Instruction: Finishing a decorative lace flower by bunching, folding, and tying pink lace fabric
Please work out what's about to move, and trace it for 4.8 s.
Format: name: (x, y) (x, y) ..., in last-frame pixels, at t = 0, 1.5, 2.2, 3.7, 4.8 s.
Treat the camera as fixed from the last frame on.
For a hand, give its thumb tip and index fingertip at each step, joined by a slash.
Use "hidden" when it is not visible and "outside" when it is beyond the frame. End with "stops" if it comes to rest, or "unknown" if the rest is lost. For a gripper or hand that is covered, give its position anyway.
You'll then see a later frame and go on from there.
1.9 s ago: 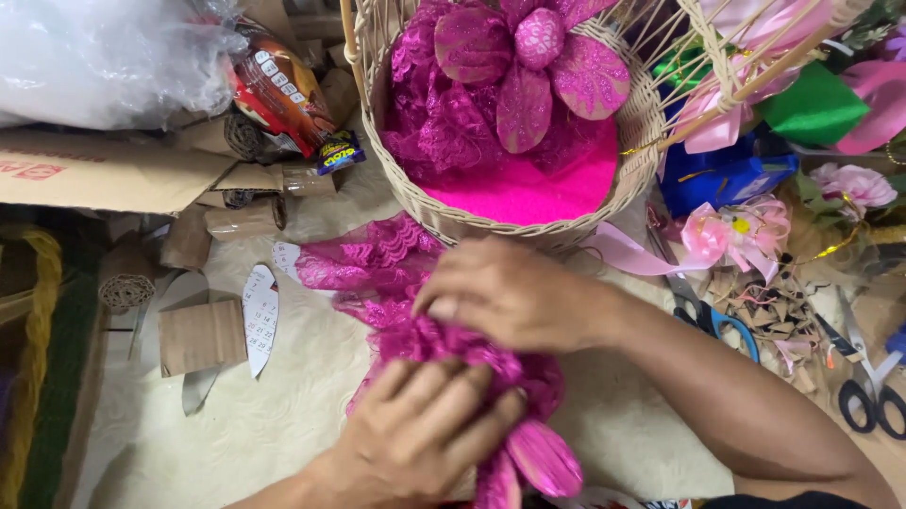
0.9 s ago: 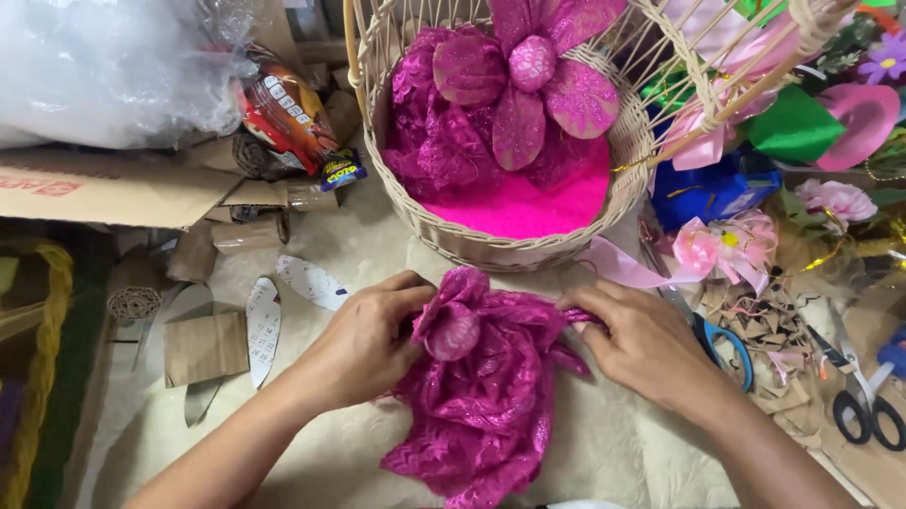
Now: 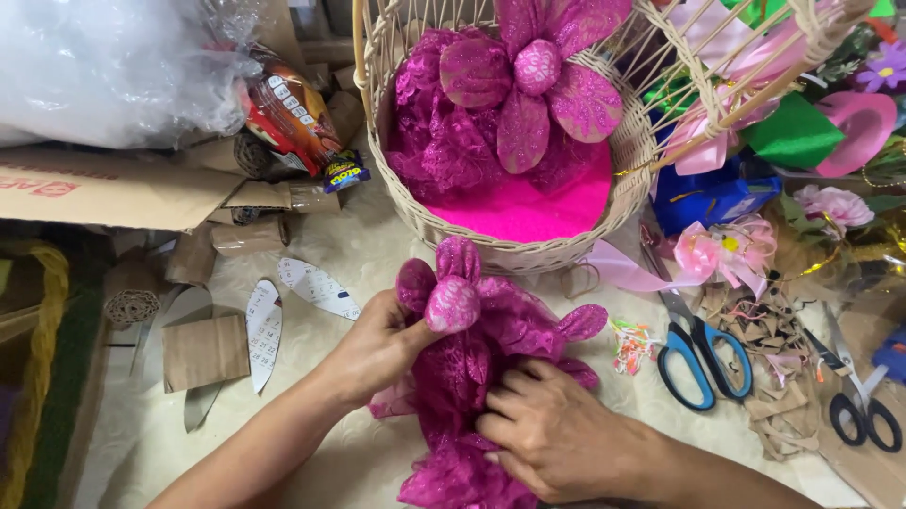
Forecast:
magenta lace flower with loose trailing fabric: (464, 368) (509, 379) (508, 347) (505, 323) (473, 364)
left hand: (461, 313)/(432, 334) (511, 336)/(538, 306) (535, 290)/(548, 291) (503, 282)/(504, 289) (493, 313)/(479, 314)
right hand: (490, 458)/(491, 433) (552, 293)/(530, 281) (530, 256)/(527, 223) (629, 293)/(613, 253) (568, 361)/(545, 327)

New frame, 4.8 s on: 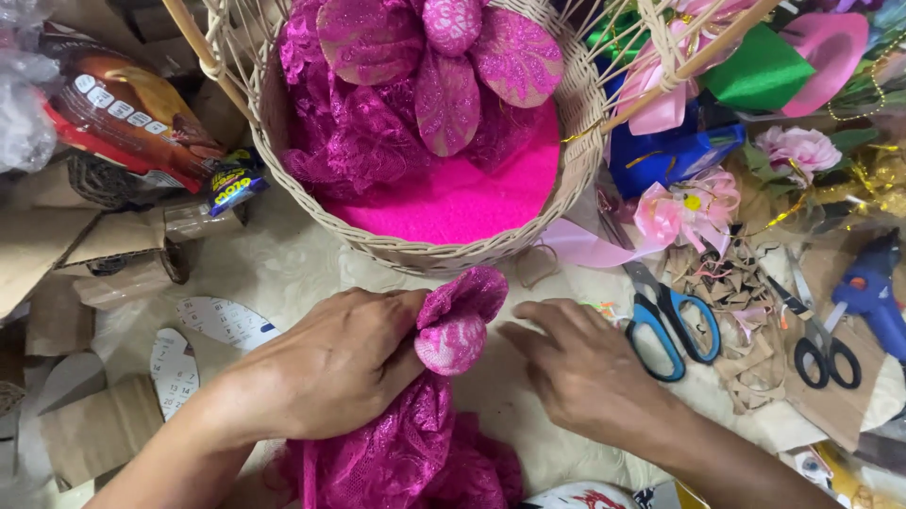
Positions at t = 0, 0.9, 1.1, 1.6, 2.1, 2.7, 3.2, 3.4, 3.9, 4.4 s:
magenta lace flower with loose trailing fabric: (422, 410) (440, 406) (443, 406) (444, 405) (448, 402) (452, 400) (450, 401) (450, 402) (450, 402) (470, 414)
thin pale rubber band: hidden hidden hidden hidden hidden hidden hidden hidden (582, 304) (553, 332)
left hand: (438, 345)/(423, 345) (469, 339)/(453, 342) (472, 334)/(460, 341) (476, 333)/(457, 341) (482, 331)/(466, 339) (486, 332)/(476, 337) (482, 329)/(473, 337) (482, 327)/(478, 335) (478, 325)/(479, 332) (517, 344)/(533, 321)
right hand: (534, 362)/(506, 328) (634, 294)/(611, 275) (638, 316)/(638, 301) (606, 317)/(606, 302) (615, 312)/(608, 308) (607, 314)/(615, 315) (605, 314)/(606, 313) (609, 311)/(609, 296) (597, 311)/(592, 301) (562, 334)/(551, 328)

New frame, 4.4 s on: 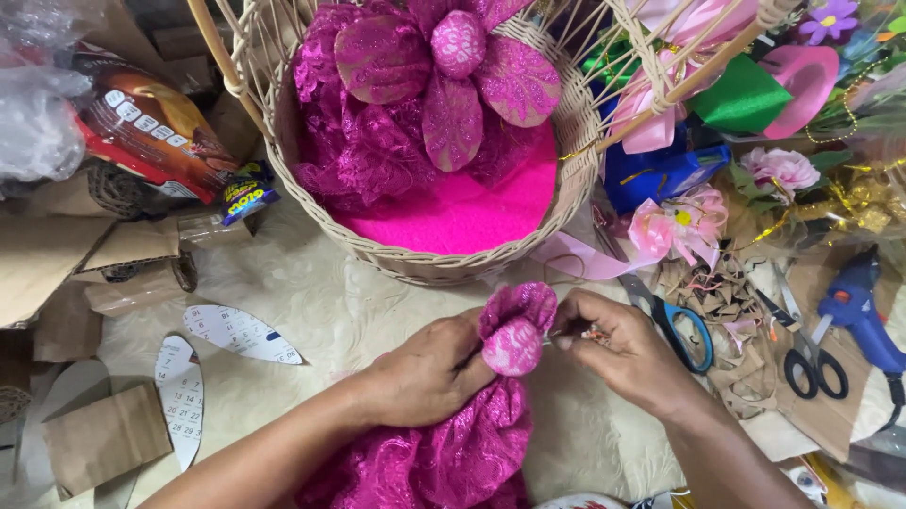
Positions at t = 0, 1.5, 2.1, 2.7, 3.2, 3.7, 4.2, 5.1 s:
magenta lace flower with loose trailing fabric: (470, 417) (478, 400) (481, 396) (487, 397) (490, 398) (480, 385) (479, 414) (480, 419)
thin pale rubber band: (549, 339) hidden (539, 318) (548, 315) (559, 306) (595, 291) (523, 341) (498, 362)
left hand: (516, 348)/(531, 327) (510, 342)/(504, 342) (512, 332)/(507, 336) (516, 335)/(501, 352) (521, 335)/(513, 351) (503, 325)/(487, 349) (506, 358)/(481, 365) (503, 348)/(485, 358)
right hand: (558, 341)/(548, 336) (543, 329)/(538, 327) (548, 330)/(540, 314) (571, 322)/(558, 316) (585, 314)/(574, 306) (585, 312)/(579, 237) (519, 393)/(509, 286) (512, 377)/(540, 266)

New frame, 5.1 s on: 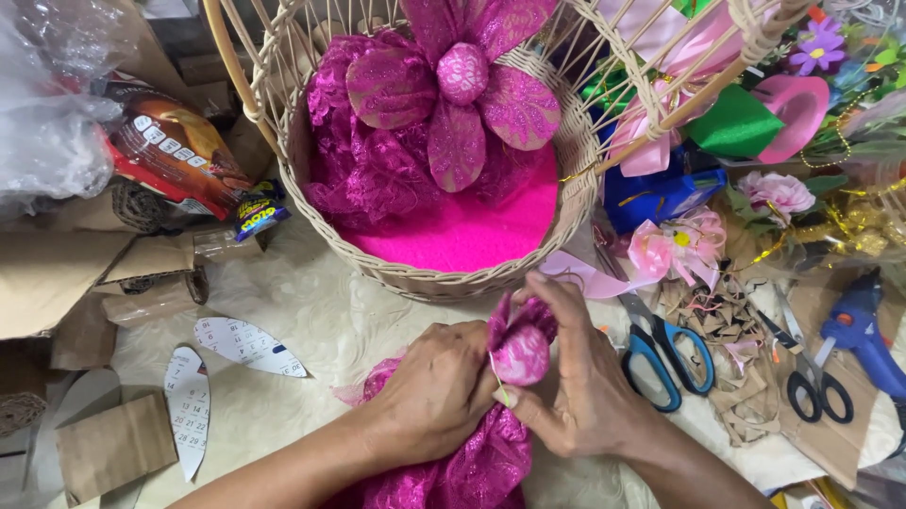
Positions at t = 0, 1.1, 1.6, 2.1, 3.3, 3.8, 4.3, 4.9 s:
magenta lace flower with loose trailing fabric: (478, 431) (469, 398) (474, 433) (459, 429) (463, 406) (473, 413) (458, 425) (452, 426)
thin pale rubber band: (497, 375) hidden hidden hidden hidden hidden hidden (528, 329)
left hand: (503, 362)/(485, 371) (481, 326)/(480, 351) (512, 401)/(497, 372) (517, 397)/(485, 365) (497, 362)/(504, 350) (485, 376)/(513, 307) (502, 377)/(505, 343) (481, 349)/(488, 321)
right hand: (511, 390)/(537, 281) (550, 393)/(562, 393) (614, 316)/(541, 278) (636, 364)/(535, 313) (546, 354)/(551, 360) (572, 334)/(555, 330) (584, 316)/(566, 313) (545, 363)/(531, 346)

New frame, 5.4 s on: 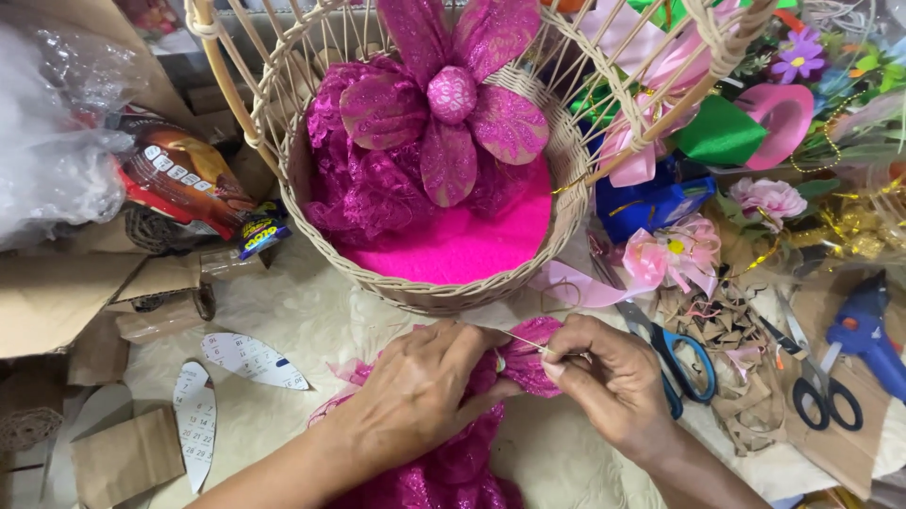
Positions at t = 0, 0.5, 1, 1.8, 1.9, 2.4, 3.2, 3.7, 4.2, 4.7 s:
magenta lace flower with loose trailing fabric: (456, 431) (463, 408) (458, 406) (454, 392) (451, 392) (473, 424) (441, 439) (412, 447) (408, 462) (429, 457)
thin pale rubber band: (518, 341) (485, 337) (470, 321) (493, 339) (496, 342) (510, 353) hidden hidden hidden hidden
left hand: (516, 389)/(487, 353) (485, 335)/(465, 305) (477, 338)/(467, 334) (469, 340)/(494, 311) (473, 361)/(478, 340) (505, 402)/(500, 347) (470, 371)/(502, 329) (391, 405)/(405, 393) (389, 403)/(415, 365) (470, 478)/(513, 467)
right hand: (547, 362)/(552, 366) (523, 382)/(511, 363) (508, 385)/(495, 345) (548, 397)/(535, 357) (567, 378)/(565, 326) (532, 388)/(542, 308) (555, 371)/(523, 307) (488, 395)/(487, 393) (505, 398)/(493, 370) (539, 408)/(498, 369)

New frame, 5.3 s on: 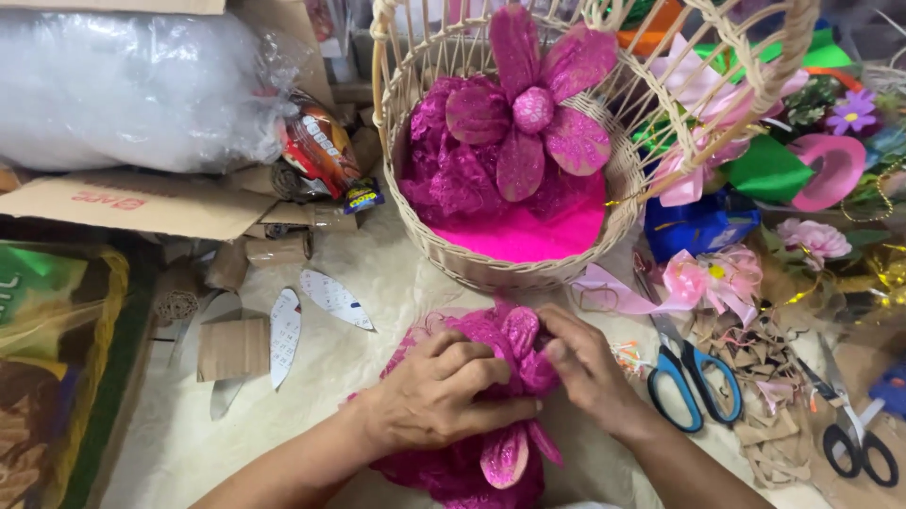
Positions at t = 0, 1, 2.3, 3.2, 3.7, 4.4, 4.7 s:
magenta lace flower with loose trailing fabric: (478, 403) (477, 409) (475, 403) (470, 395) (470, 398) (459, 413) (461, 411)
left hand: (503, 401)/(539, 403) (518, 393)/(531, 377) (502, 358)/(499, 341) (492, 361)/(484, 288) (477, 349)/(492, 311) (488, 373)/(488, 338) (480, 358)/(484, 353)
right hand: (547, 343)/(514, 338) (537, 336)/(520, 318) (541, 339)/(530, 320) (514, 329)/(507, 327) (507, 340)/(502, 337) (463, 388)/(458, 342) (470, 373)/(483, 330)

